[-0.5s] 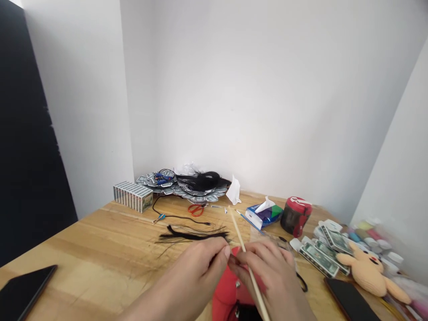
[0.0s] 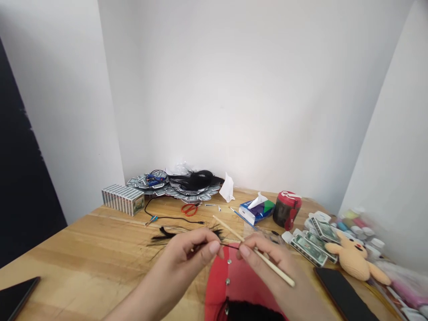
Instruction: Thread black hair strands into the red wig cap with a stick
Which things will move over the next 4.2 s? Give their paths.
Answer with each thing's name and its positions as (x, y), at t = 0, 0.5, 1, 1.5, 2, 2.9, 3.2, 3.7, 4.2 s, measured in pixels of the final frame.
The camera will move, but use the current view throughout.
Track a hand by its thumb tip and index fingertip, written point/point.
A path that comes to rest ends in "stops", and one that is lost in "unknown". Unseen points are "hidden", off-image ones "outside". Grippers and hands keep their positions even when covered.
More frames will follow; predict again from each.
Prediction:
thin wooden stick: (254, 251) (236, 264) (247, 255) (262, 256) (291, 256) (298, 295) (296, 287) (338, 313) outside
thin lock of black hair: (229, 246) (213, 243) (229, 258) (238, 264) (230, 301) (240, 304) (241, 304) (239, 311) (235, 318)
left hand: (223, 240)/(219, 262) (211, 224)/(206, 238) (234, 244)/(230, 261) (231, 262)/(234, 288) (210, 302)/(233, 320) outside outside outside outside
right hand: (240, 243)/(240, 265) (227, 261)/(225, 273) (228, 256)/(224, 261) (245, 252)/(243, 269) (289, 244)/(268, 231) (261, 279)/(260, 259) (270, 270)/(266, 258) (280, 264)/(287, 266) (252, 297)/(242, 293)

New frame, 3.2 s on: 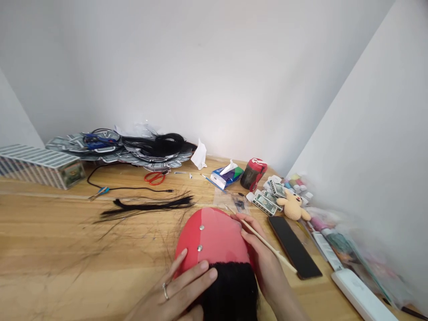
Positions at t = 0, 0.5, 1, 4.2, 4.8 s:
thin wooden stick: (262, 240) (299, 259) (263, 288) outside (236, 294)
thin lock of black hair: (212, 266) (209, 271) (204, 277) (210, 270) (205, 271)
left hand: (195, 307)/(216, 283) outside outside outside/(196, 318) outside/(208, 318)
right hand: (241, 230)/(237, 220) (253, 225)/(257, 225) (227, 264)/(216, 263) (236, 283)/(223, 286) (222, 273)/(218, 286)

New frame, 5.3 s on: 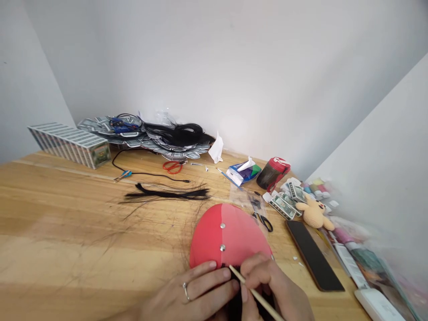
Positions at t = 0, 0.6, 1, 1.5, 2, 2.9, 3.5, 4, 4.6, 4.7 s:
thin wooden stick: (257, 295) (253, 295) (252, 296) (261, 298) (328, 271) (306, 255) (301, 250) (305, 252) (302, 250) (302, 249)
thin lock of black hair: (226, 267) (225, 266) (225, 266) (226, 266) (230, 269) (220, 258) (223, 263) stops
left hand: outside/(231, 310) outside/(232, 311) outside/(232, 312) outside/(229, 318) outside/(226, 320) (222, 252)/(206, 272) (225, 259)/(213, 280) (217, 264)/(216, 282) (200, 286)/(209, 294) (200, 289)/(212, 298)
right hand: (253, 275)/(248, 290) (255, 279)/(248, 300) (255, 283)/(247, 300) (253, 278)/(248, 294) (255, 263)/(244, 272) (255, 252)/(247, 275) (255, 251)/(248, 271) (259, 251)/(250, 276) (262, 250)/(248, 266) (262, 250)/(249, 264)

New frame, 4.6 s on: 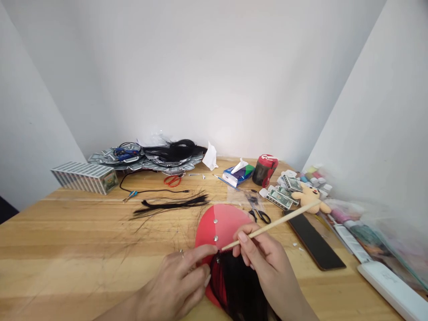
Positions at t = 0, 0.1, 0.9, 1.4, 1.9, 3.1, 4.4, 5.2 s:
thin wooden stick: (271, 226) (271, 225) (278, 232) (281, 232) (279, 229) (286, 246) (273, 232) (272, 229)
thin lock of black hair: (219, 252) (220, 252) (217, 252) (218, 251) (218, 252) (206, 240) (209, 248) (211, 251)
left hand: (199, 271)/(208, 278) (200, 274)/(211, 280) (202, 269)/(216, 274) (203, 267)/(216, 271) (204, 255)/(215, 262) (200, 225)/(198, 246) (206, 230)/(204, 254) (208, 235)/(209, 260)
right hand: (239, 231)/(234, 247) (239, 231)/(235, 246) (240, 237)/(235, 252) (242, 236)/(238, 253) (241, 235)/(235, 251) (236, 241)/(227, 255) (234, 236)/(230, 257) (237, 233)/(235, 256)

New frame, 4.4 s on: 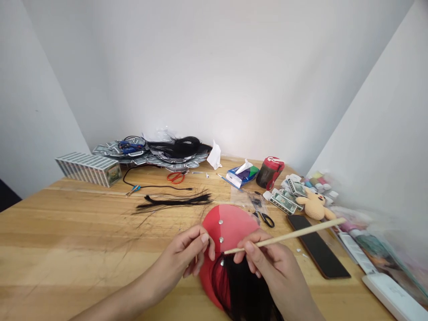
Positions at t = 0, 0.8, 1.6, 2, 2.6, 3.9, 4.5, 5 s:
thin wooden stick: (285, 237) (283, 234) (295, 247) (298, 249) (295, 249) (283, 236) (281, 231) (292, 234)
left hand: (213, 231)/(209, 254) (215, 236)/(214, 261) (213, 239)/(211, 264) (213, 241)/(212, 267) (208, 230)/(208, 255) (212, 236)/(209, 260) (216, 242)/(212, 267) (216, 242)/(214, 267)
right hand: (243, 239)/(237, 260) (245, 236)/(241, 259) (244, 243)/(236, 260) (245, 244)/(236, 259) (244, 244)/(236, 261) (244, 237)/(239, 261) (244, 236)/(242, 259) (248, 237)/(243, 253)

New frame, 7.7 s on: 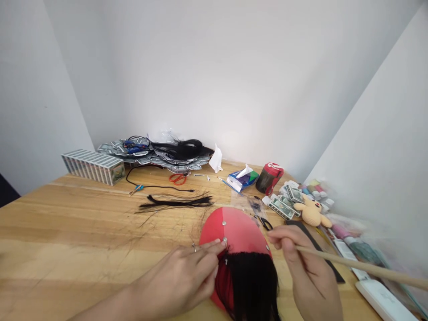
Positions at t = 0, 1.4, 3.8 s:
thin wooden stick: (358, 266) (219, 217) (276, 264)
left hand: (208, 268)/(223, 263) (208, 273)/(212, 275) (209, 275)/(213, 275)
right hand: (275, 237)/(261, 240) (225, 231)/(229, 239) (251, 261)/(252, 252)

